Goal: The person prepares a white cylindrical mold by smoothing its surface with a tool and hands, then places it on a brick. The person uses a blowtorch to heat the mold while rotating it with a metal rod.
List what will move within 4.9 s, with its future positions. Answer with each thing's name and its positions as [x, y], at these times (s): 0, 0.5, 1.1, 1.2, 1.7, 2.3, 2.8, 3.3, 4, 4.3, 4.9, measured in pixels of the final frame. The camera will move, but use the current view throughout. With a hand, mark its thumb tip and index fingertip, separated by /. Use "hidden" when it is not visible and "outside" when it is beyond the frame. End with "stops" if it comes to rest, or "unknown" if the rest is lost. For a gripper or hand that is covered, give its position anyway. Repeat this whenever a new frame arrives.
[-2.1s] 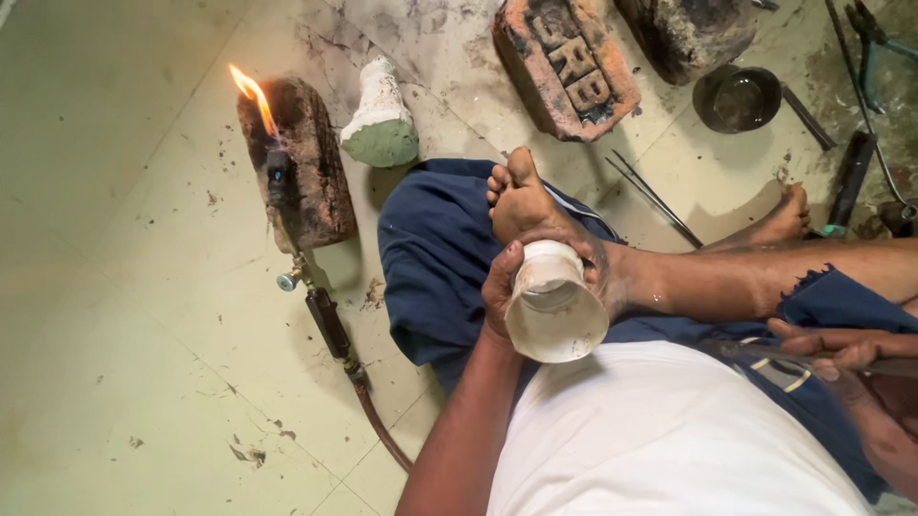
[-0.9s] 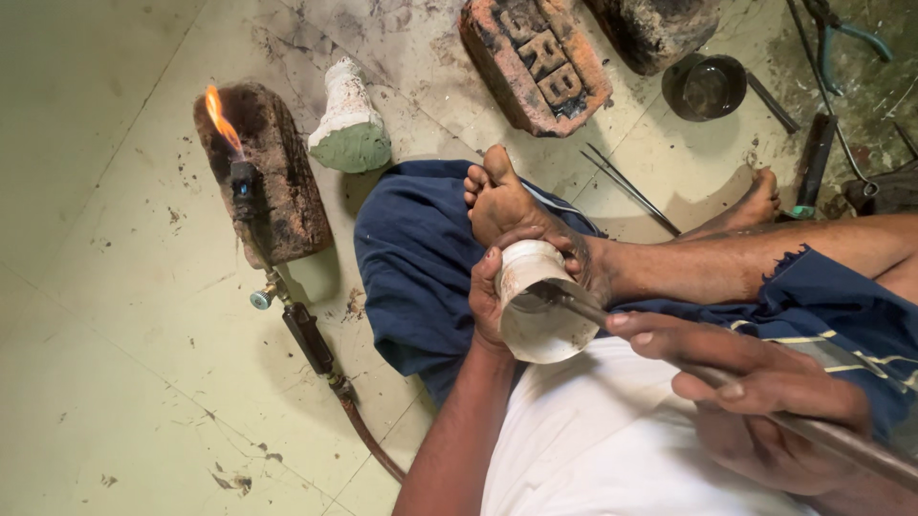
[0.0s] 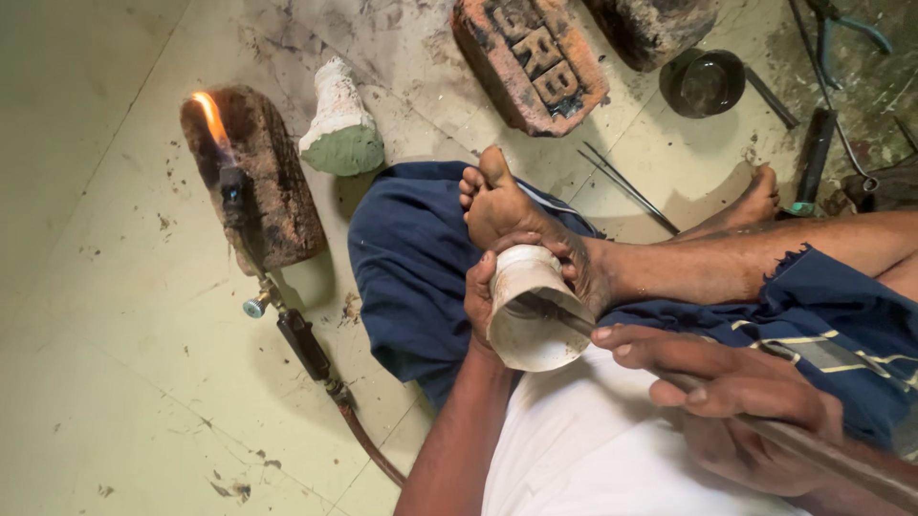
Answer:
white cylindrical mold: [536, 308] [539, 311] [541, 312] [540, 311] [539, 313] [544, 311] [542, 312] [544, 312] [554, 314] [558, 313] [570, 300]
long metal rod tool: [717, 401] [718, 401] [731, 403] [719, 412] [716, 412] [734, 413] [733, 411] [739, 411] [739, 414] [724, 416] [750, 399]
left hand: [486, 252]/[536, 236] [488, 256]/[536, 239] [486, 258]/[536, 241] [488, 255]/[538, 240] [486, 258]/[534, 241] [491, 257]/[539, 240] [490, 257]/[539, 243] [488, 258]/[539, 243] [496, 263]/[546, 241] [499, 257]/[549, 240] [509, 251]/[554, 235]
right hand: [687, 416]/[697, 390] [693, 410]/[713, 392] [680, 415]/[701, 391] [694, 439]/[699, 410] [700, 449]/[696, 403] [712, 440]/[703, 412] [685, 411]/[632, 365] [690, 415]/[645, 363] [710, 452]/[693, 421] [694, 464]/[692, 417] [772, 467]/[740, 398]

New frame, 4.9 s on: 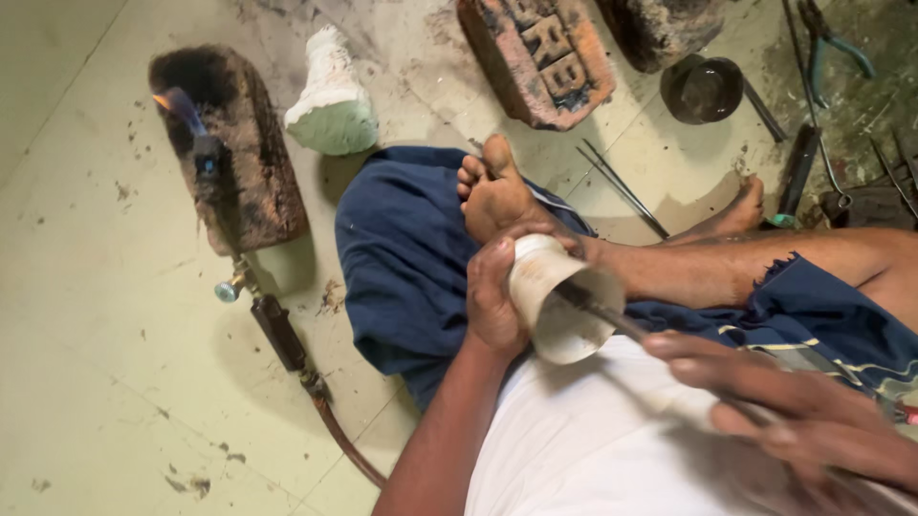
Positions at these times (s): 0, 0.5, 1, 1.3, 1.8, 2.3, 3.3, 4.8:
white cylindrical mold: [559, 298] [538, 275] [532, 284] [534, 284] [524, 286] [525, 296] [524, 304] [530, 306]
long metal rod tool: [739, 404] [769, 368] [809, 385] [809, 391] [725, 398] [701, 379] [661, 379] [653, 383]
left hand: [501, 245]/[546, 232] [478, 235]/[512, 236] [476, 241]/[509, 246] [477, 240]/[510, 245] [470, 242]/[504, 242] [471, 247]/[512, 251] [472, 251]/[512, 254] [479, 252]/[516, 255]
right hand: [755, 470]/[730, 403] [831, 423]/[781, 377] [750, 450]/[727, 420] [658, 451]/[648, 395] [663, 448]/[675, 425] [653, 458]/[610, 400] [646, 418]/[620, 378] [642, 453]/[612, 415]

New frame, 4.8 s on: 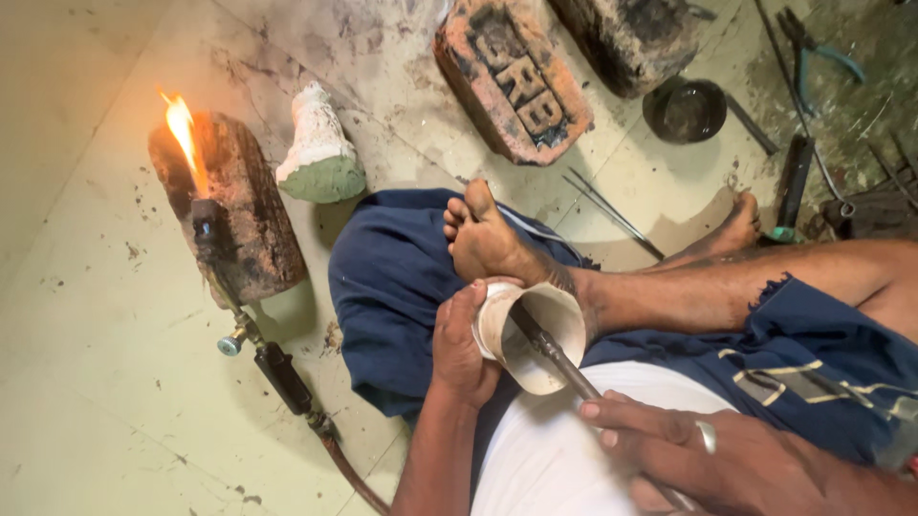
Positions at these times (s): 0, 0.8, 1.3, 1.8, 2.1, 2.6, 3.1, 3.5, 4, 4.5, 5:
white cylindrical mold: [531, 334] [525, 329] [536, 331] [601, 348] [645, 398] [621, 352] [608, 392] [601, 398] [602, 417] [635, 434] [679, 487]
long metal rod tool: [630, 439] [622, 425] [844, 389] [691, 356] [743, 386] stops
left hand: [476, 283]/[514, 283] [474, 281]/[512, 284] [480, 279]/[518, 278] [620, 399]/[529, 272] [649, 452]/[638, 403] [609, 415]/[564, 284] [637, 509]/[617, 319] [647, 455]/[617, 338] [659, 492]/[618, 360] [685, 515]/[647, 364] outside/[621, 444]
right hand: [650, 486]/[617, 446] [627, 507]/[616, 468] [839, 437]/[819, 392] [726, 399]/[714, 373] [746, 391]/[751, 333] [636, 418]/[675, 315] [642, 452]/[655, 354] [652, 429]/[645, 356] [657, 440]/[642, 368] [697, 470]/[670, 377] outside/[717, 430]

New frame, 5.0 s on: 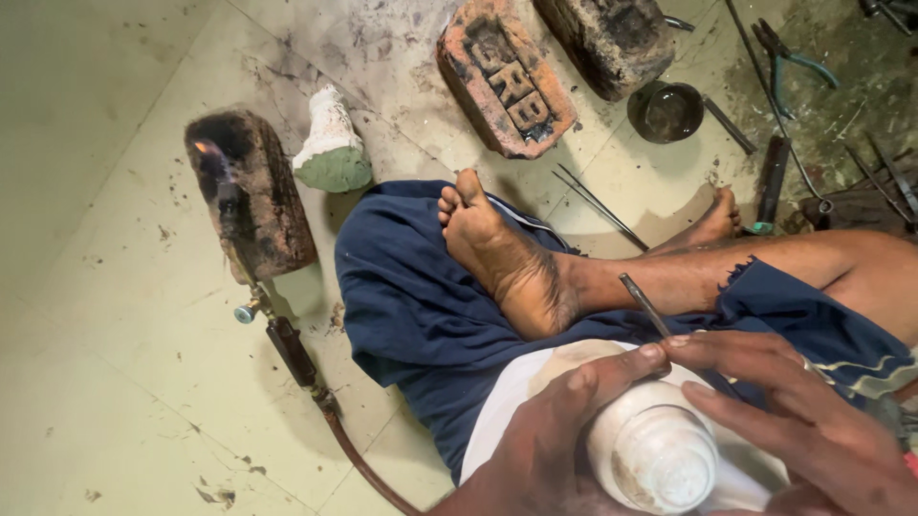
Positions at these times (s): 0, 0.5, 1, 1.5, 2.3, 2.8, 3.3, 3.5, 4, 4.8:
white cylindrical mold: [638, 437] [637, 432] [598, 443] [592, 442] [583, 433] [559, 401] [560, 382] [555, 379] [549, 361] [569, 359]
left hand: [696, 510]/[572, 376] [688, 512]/[628, 372] [564, 499]/[577, 399] outside/[577, 418] outside/[562, 385] [547, 454]/[533, 334] [574, 455]/[532, 325] [571, 461]/[519, 314] [560, 413]/[527, 293] [544, 401]/[561, 280]
right hand: [701, 509]/[675, 389] [745, 480]/[674, 395] [655, 507]/[635, 411] outside/[630, 433] [636, 500]/[615, 396] [624, 465]/[607, 377] [621, 433]/[611, 353] [621, 432]/[611, 354] [615, 420]/[607, 352] [608, 435]/[614, 347]

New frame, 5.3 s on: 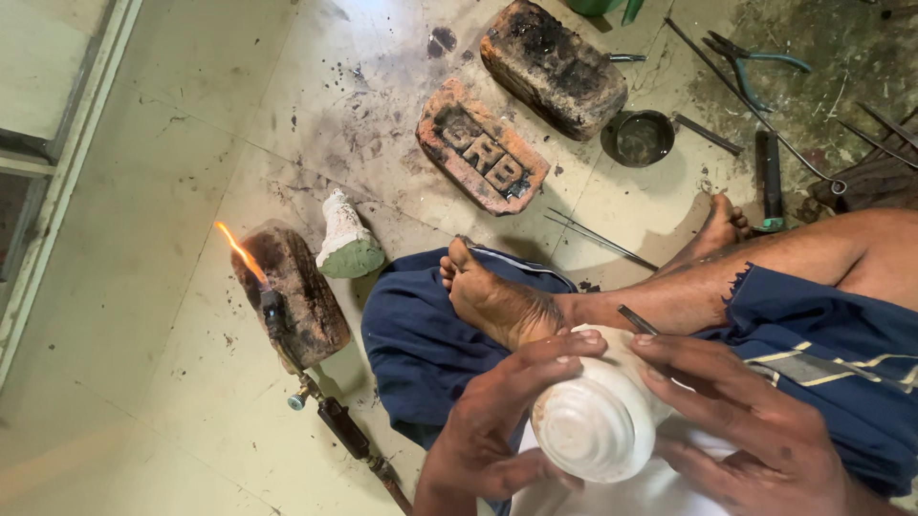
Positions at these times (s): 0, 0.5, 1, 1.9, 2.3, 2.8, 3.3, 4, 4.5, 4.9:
white cylindrical mold: [597, 411] [601, 419] [621, 387] [610, 356] [613, 373] [610, 369] [629, 346] [602, 320] [585, 324] [577, 341]
left hand: [581, 481]/[575, 368] [611, 510]/[592, 373] [565, 386]/[627, 293] [590, 360]/[588, 280] [612, 410]/[595, 302] [615, 416]/[554, 281] [645, 397]/[539, 290] [644, 362]/[552, 288] [612, 336]/[569, 288] [601, 346]/[571, 301]
right hand: [663, 455]/[645, 382] [665, 459]/[652, 393] [699, 453]/[686, 375] [670, 391]/[653, 345] [682, 402]/[660, 351] [678, 394]/[658, 337] [688, 359]/[660, 302] [646, 378]/[644, 248] [657, 370]/[628, 276] [664, 379]/[635, 291]

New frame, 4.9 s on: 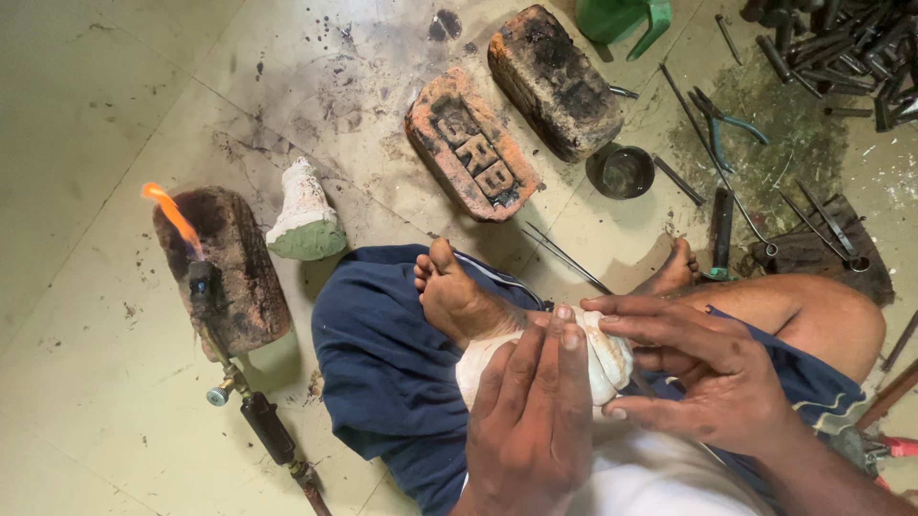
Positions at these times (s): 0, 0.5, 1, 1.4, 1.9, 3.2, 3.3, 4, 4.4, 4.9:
white cylindrical mold: [552, 364] [546, 370] [567, 379] [546, 367] [549, 353] [562, 278] [560, 281] [557, 287] [572, 276] [565, 135]
left hand: [580, 373]/[565, 327] [568, 382]/[556, 354] [607, 419]/[488, 340] [564, 412]/[499, 321] [498, 361]/[530, 281] [553, 321]/[535, 252] [554, 323]/[536, 254] [553, 333]/[527, 265] [569, 323]/[537, 253] [541, 238]/[496, 190]
right hand: [623, 409]/[609, 320] [614, 433]/[609, 349] [599, 457]/[597, 344] [600, 425]/[607, 324] [570, 384]/[568, 283] [593, 278]/[569, 259] [591, 279]/[567, 260] [582, 283]/[559, 261] [582, 306]/[590, 223] [585, 174]/[575, 89]

